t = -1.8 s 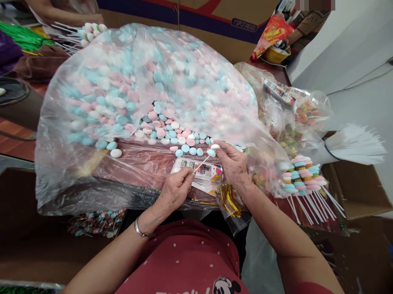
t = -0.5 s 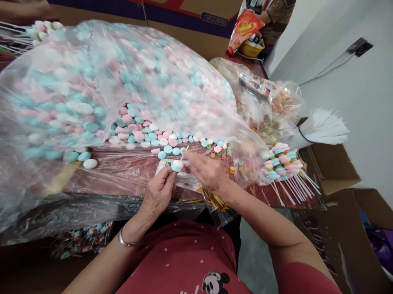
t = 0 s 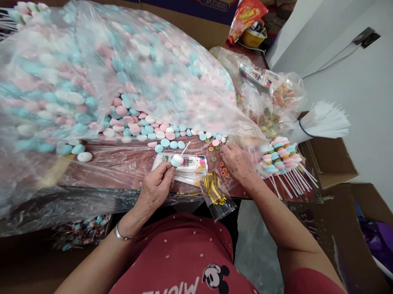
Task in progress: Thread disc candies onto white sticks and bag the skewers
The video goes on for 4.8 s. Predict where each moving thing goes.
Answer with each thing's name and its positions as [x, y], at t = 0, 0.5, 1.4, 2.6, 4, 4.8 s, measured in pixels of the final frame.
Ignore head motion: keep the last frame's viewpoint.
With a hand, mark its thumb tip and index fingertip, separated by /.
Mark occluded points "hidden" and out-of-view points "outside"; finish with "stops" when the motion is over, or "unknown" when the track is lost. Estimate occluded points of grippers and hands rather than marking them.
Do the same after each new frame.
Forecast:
white stick (candy skewer): [179, 158] [180, 158] hidden [179, 160] [186, 162] [187, 163]
white disc candy: [178, 158] [179, 159] hidden [178, 160] [186, 162] [187, 163]
right hand: [226, 153]/[220, 152] [257, 158]/[252, 157] [246, 165]/[240, 167] [233, 166]/[229, 168] [201, 147]/[204, 147] [201, 151]/[201, 149]

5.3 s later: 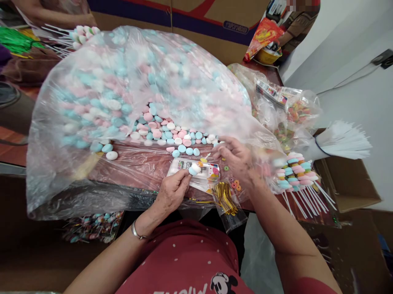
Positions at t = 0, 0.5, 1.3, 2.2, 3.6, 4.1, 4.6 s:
white stick (candy skewer): [197, 167] [187, 161] [189, 160] [194, 162] stops
white disc candy: [196, 167] [187, 161] [189, 161] [193, 163] stops
orange ring candy: [203, 162] [190, 155] [192, 156] [196, 159] [197, 159] [192, 161] [194, 162]
pair of blue disc candies: hidden hidden [203, 152] [208, 146] [201, 152] [195, 155] [197, 157]
left hand: [189, 177]/[190, 184] [183, 171]/[183, 181] [184, 172]/[184, 181] [187, 174]/[188, 179] stops
right hand: [215, 151]/[211, 142] [205, 150]/[199, 148] [206, 151]/[197, 149] [206, 148]/[207, 146] [205, 156]/[198, 150] [214, 154]/[206, 143] [226, 170]/[223, 171]

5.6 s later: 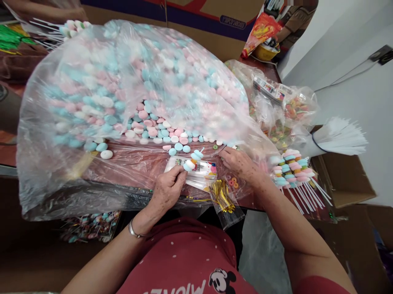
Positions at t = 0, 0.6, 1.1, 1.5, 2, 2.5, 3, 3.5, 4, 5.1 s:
white stick (candy skewer): [193, 161] [198, 166] [199, 166] [197, 170] [196, 163] [197, 163] [192, 158] [189, 157] [190, 157] [195, 160]
white disc candy: [190, 164] [196, 168] [196, 168] [194, 171] [193, 166] [194, 166] [189, 161] [187, 161] [188, 161] [192, 164]
orange ring candy: [193, 161] [199, 165] [199, 166] [197, 170] [196, 163] [197, 163] [191, 158] [189, 157] [190, 157] [195, 161]
pair of blue disc candies: [196, 156] [203, 162] [203, 162] [201, 168] [200, 159] [201, 159] [195, 153] [192, 152] [193, 151] [198, 156]
green ring candy: hidden [215, 153] [210, 158] [206, 166] [205, 155] [206, 154] [199, 147] [196, 147] [198, 147] [204, 151]
left hand: [185, 173]/[185, 180] [188, 175]/[191, 180] [188, 176]/[192, 180] [187, 176]/[193, 177] [187, 175]/[186, 184] [187, 174]/[185, 184] [183, 172]/[183, 182] [182, 171]/[181, 183] [183, 172]/[181, 183] [185, 173]/[185, 182]
right hand: [225, 159]/[218, 158] [217, 155]/[217, 151] [209, 161]/[211, 156] [204, 171]/[207, 165] [233, 142]/[228, 142] unknown

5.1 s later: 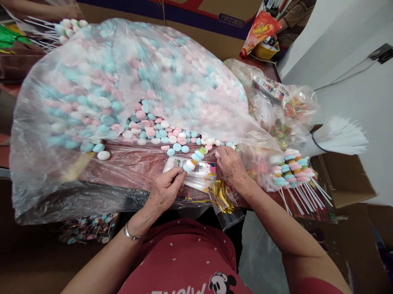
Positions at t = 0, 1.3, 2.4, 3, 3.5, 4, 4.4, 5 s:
white stick (candy skewer): [193, 161] [199, 161] stops
left hand: [184, 174]/[184, 182] [186, 175]/[188, 180] [186, 175]/[187, 181] [187, 174]/[190, 178] [186, 174]/[188, 178] stops
right hand: [219, 156]/[214, 156] [210, 148]/[211, 144] [211, 150]/[211, 143] [211, 150]/[211, 146] [210, 150]/[211, 148] [214, 150]/[209, 143] [214, 149]/[212, 143] [213, 154]/[208, 145]

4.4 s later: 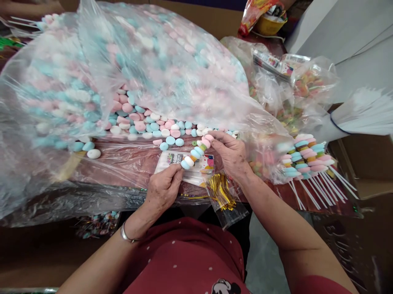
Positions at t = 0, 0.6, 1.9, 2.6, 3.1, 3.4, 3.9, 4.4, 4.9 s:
white stick (candy skewer): [195, 154] [193, 154] [193, 147] [234, 167] [305, 152] stops
white disc candy: [189, 161] [187, 160] [185, 155] [223, 175] hidden hidden hidden hidden hidden
pair of blue disc candies: [197, 152] [195, 151] [194, 147] [241, 168] hidden hidden hidden hidden hidden
green ring candy: [202, 148] [200, 147] [198, 142] [245, 161] hidden hidden hidden hidden hidden
pair of pink disc candies: [207, 141] [203, 142] [201, 138] [251, 153] hidden hidden hidden hidden hidden
left hand: [180, 171]/[184, 173] [178, 171]/[181, 174] [179, 167]/[182, 171] [217, 196]/[213, 188] [184, 188]/[185, 183] [169, 189]/[169, 200] [191, 162]/[188, 159] [191, 164]/[188, 159] [191, 166]/[187, 160]
right hand: [209, 138]/[207, 133] [208, 144]/[201, 134] [199, 151]/[211, 115] [247, 190]/[258, 156] [298, 162]/[297, 153] [306, 172]/[297, 173] [242, 174]/[235, 171] [236, 211]/[225, 209] [237, 183]/[230, 186]

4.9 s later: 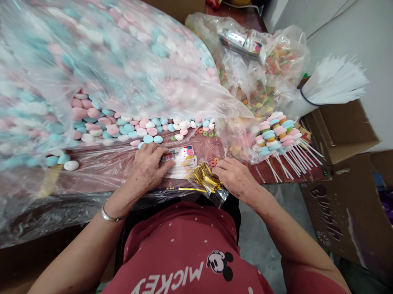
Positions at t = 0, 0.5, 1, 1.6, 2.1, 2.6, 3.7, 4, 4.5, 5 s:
clear packet of gold twist ties: [209, 182] [209, 179] [213, 160] [215, 157] [213, 158] [213, 157] [211, 161] [210, 162] [211, 162] [215, 160]
left hand: [173, 159]/[169, 155] [173, 160]/[170, 155] [173, 160]/[169, 155] [199, 152]/[198, 143] [206, 149]/[205, 152] [210, 144]/[203, 154] [211, 155]/[209, 154] [205, 158]/[207, 156] [207, 157]/[208, 155] [205, 162]/[206, 151]
right hand: [218, 168]/[213, 171] [223, 176]/[225, 175] [231, 153]/[226, 151] [240, 154]/[232, 149] [205, 175]/[205, 178] [230, 171]/[227, 177] [220, 152]/[214, 153] [223, 152]/[215, 154] [221, 152]/[216, 155] [225, 147]/[220, 146]

